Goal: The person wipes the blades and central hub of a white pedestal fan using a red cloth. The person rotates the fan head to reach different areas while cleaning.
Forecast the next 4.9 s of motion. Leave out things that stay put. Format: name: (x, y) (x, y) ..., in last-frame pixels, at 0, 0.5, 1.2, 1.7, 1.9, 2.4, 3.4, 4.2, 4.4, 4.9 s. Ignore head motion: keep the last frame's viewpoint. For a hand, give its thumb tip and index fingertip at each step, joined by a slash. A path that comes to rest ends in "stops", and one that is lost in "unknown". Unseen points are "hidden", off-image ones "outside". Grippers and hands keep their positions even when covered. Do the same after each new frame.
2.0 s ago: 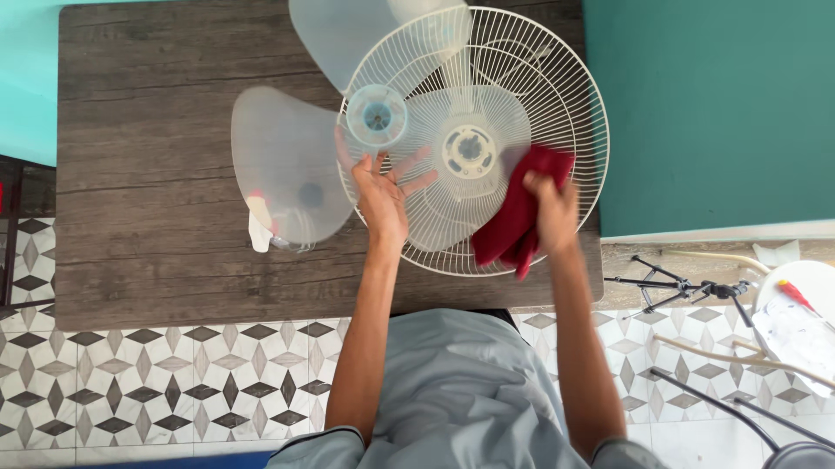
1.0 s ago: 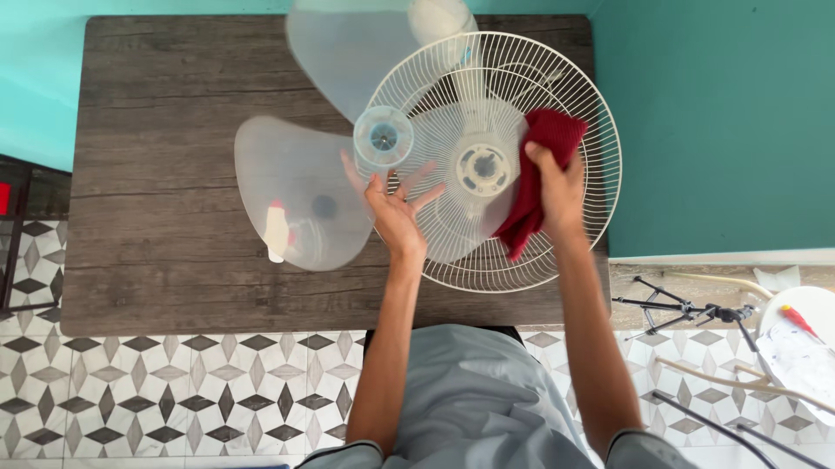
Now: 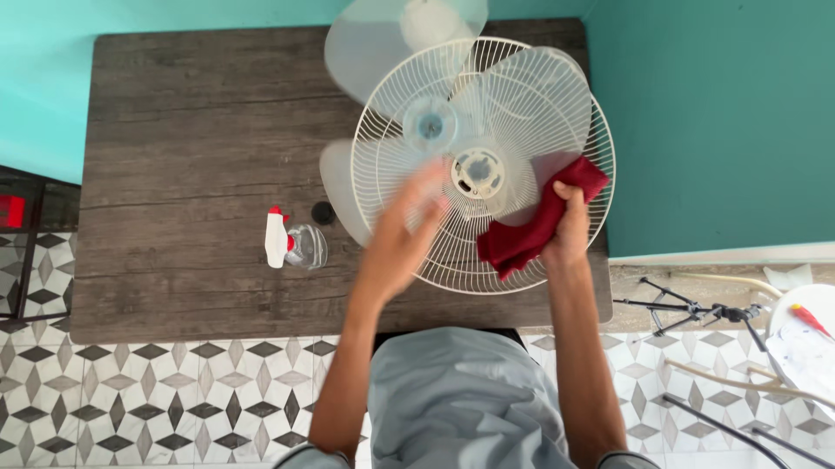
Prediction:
translucent three-blade fan propeller: (431, 126) (419, 187) (441, 187) (447, 188) (437, 192) (441, 196) (449, 220) (449, 219) (430, 204) (461, 222)
red cloth: (543, 219) (571, 188) (494, 197) (507, 197) (513, 198) (480, 194) (534, 146) (533, 153) (464, 179) (535, 142)
left hand: (441, 203)/(439, 172) (414, 189)/(414, 183) (438, 192)/(456, 209) (444, 196)/(456, 213) (435, 202)/(449, 216) (439, 200)/(429, 200) (447, 228)/(443, 210) (445, 226)/(439, 201) (430, 209)/(414, 183) (455, 230)/(444, 196)
right hand: (560, 183)/(556, 171) (578, 156)/(576, 141) (496, 189)/(485, 194) (512, 182)/(509, 178) (537, 174)/(530, 172) (468, 198)/(481, 170) (525, 122)/(536, 94) (524, 137)/(537, 108) (469, 197)/(468, 164) (529, 115)/(545, 92)

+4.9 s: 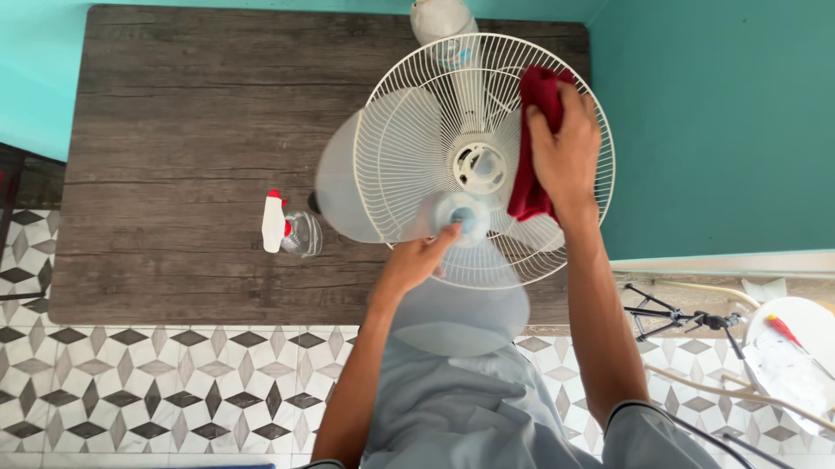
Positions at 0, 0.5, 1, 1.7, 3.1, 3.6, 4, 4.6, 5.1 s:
translucent three-blade fan propeller: (462, 219) (428, 212) (464, 226) (436, 165) (410, 156) (375, 142) (414, 156) (413, 154) (442, 166)
red cloth: (538, 141) (538, 198) (497, 203) (547, 180) (522, 245) (496, 242) (478, 214) (488, 227) (496, 227)
left hand: (456, 226)/(446, 192) (423, 221)/(409, 192) (461, 227)/(450, 197) (430, 174)/(433, 166) (401, 156)/(407, 146) (362, 141)/(366, 135) (402, 152)/(403, 143) (401, 154)/(399, 132) (437, 172)/(431, 155)
right hand: (533, 113)/(550, 92) (536, 173)/(548, 161) (483, 191)/(487, 172) (540, 159)/(561, 138) (506, 227)/(513, 214) (477, 217)/(490, 210) (455, 195)/(471, 184) (467, 209)/(484, 199) (476, 210)/(493, 198)

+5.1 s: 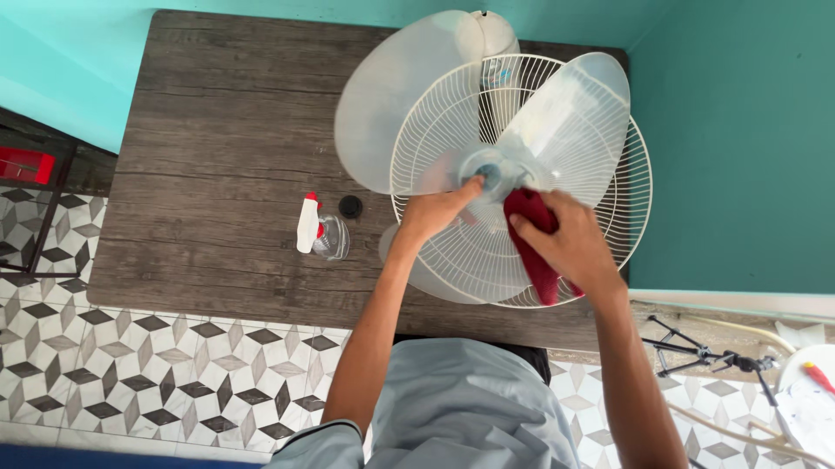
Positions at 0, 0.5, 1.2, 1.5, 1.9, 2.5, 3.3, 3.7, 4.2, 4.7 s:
translucent three-blade fan propeller: (487, 176) (485, 178) (485, 182) (445, 146) (456, 152) (447, 151) (484, 183) (510, 200) (475, 162) (474, 170)
red cloth: (535, 241) (530, 247) (529, 248) (541, 276) (539, 258) (530, 285) (544, 266) (551, 263) (549, 274) (536, 285)
left hand: (482, 181)/(476, 164) (479, 184)/(476, 167) (483, 179)/(481, 160) (445, 153)/(442, 140) (451, 156)/(442, 141) (442, 152)/(437, 138) (481, 186)/(475, 159) (511, 202)/(508, 176) (475, 165)/(468, 142) (474, 169)/(461, 146)
right hand: (517, 222)/(534, 213) (507, 222)/(524, 216) (511, 229)/(528, 220) (522, 255)/(531, 244) (510, 238)/(519, 224) (505, 266)/(519, 256) (512, 246)/(531, 240) (522, 236)/(536, 228) (514, 257)/(526, 244) (503, 268)/(519, 261)

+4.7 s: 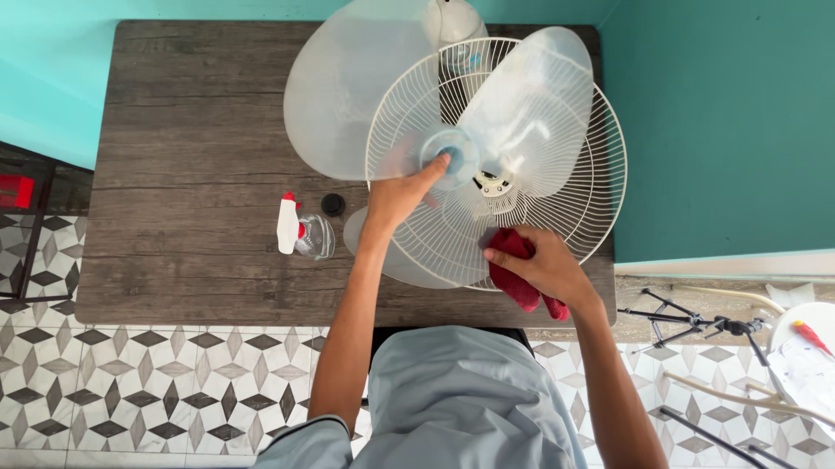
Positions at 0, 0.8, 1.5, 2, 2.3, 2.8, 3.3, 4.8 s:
translucent three-blade fan propeller: (449, 159) (449, 155) (475, 184) (447, 157) (461, 163) (475, 180) (443, 148) (399, 138)
red cloth: (519, 268) (522, 251) (519, 244) (528, 254) (519, 245) (524, 245) (534, 261) (539, 233)
left hand: (448, 158)/(435, 136) (448, 157)/(445, 150) (473, 187)/(470, 172) (449, 159)/(445, 149) (461, 164)/(456, 161) (472, 185)/(470, 165) (442, 153)/(439, 140) (399, 144)/(422, 143)
right hand: (484, 254)/(501, 247) (487, 232)/(502, 222) (491, 216)/(512, 213) (490, 232)/(508, 224) (491, 225)/(512, 225) (486, 220)/(506, 220) (505, 240)/(517, 229) (542, 190)/(546, 197)

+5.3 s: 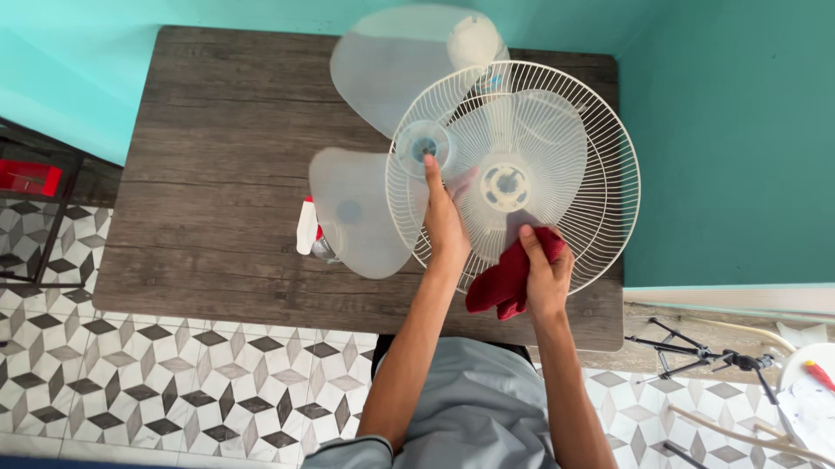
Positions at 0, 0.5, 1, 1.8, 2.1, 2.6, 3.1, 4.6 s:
translucent three-blade fan propeller: (425, 150) (449, 152) (442, 198) (462, 198) (438, 209) (460, 206) (459, 202) (451, 211)
red cloth: (513, 274) (534, 271) (583, 256) (508, 227) (540, 228) (527, 224) (513, 222) (582, 219)
left hand: (427, 163)/(460, 163) (438, 223)/(416, 192) (426, 202)/(421, 194) (453, 211)/(443, 190) (434, 221)/(420, 202) (455, 220)/(443, 196) (454, 214)/(439, 191) (444, 219)/(430, 191)
right hand: (526, 228)/(523, 243) (553, 225)/(552, 236) (580, 212)/(578, 217) (517, 208)/(514, 203) (561, 202)/(569, 196) (543, 201)/(557, 197) (522, 197)/(529, 194) (566, 230)/(584, 201)

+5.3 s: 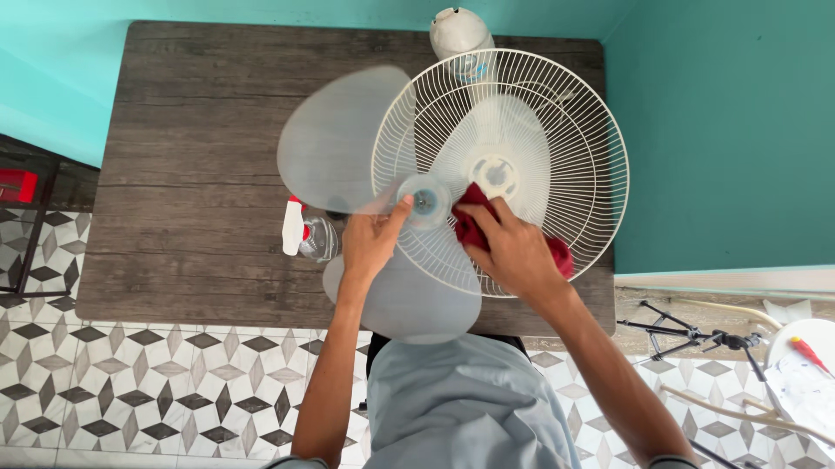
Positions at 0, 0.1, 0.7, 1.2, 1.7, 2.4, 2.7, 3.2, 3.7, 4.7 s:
translucent three-blade fan propeller: (424, 202) (428, 206) (441, 214) (434, 216) (431, 210) (428, 203) (434, 205) (434, 199) (421, 183) (393, 164)
red cloth: (493, 229) (505, 232) (510, 222) (499, 233) (498, 229) (510, 238) (539, 186) (555, 160) (545, 144) (520, 224)
left hand: (411, 198)/(403, 181) (417, 203)/(412, 186) (430, 208)/(422, 193) (423, 208)/(415, 190) (419, 206)/(412, 188) (415, 199)/(409, 183) (422, 198)/(415, 182) (422, 192)/(417, 174) (409, 177)/(405, 163) (377, 155)/(380, 158)
right hand: (464, 243)/(461, 203) (478, 231)/(473, 195) (492, 214)/(486, 178) (476, 245)/(471, 205) (469, 252)/(468, 207) (486, 234)/(478, 198) (531, 163)/(539, 128) (548, 139)/(557, 101) (533, 126)/(537, 85) (496, 211)/(484, 180)

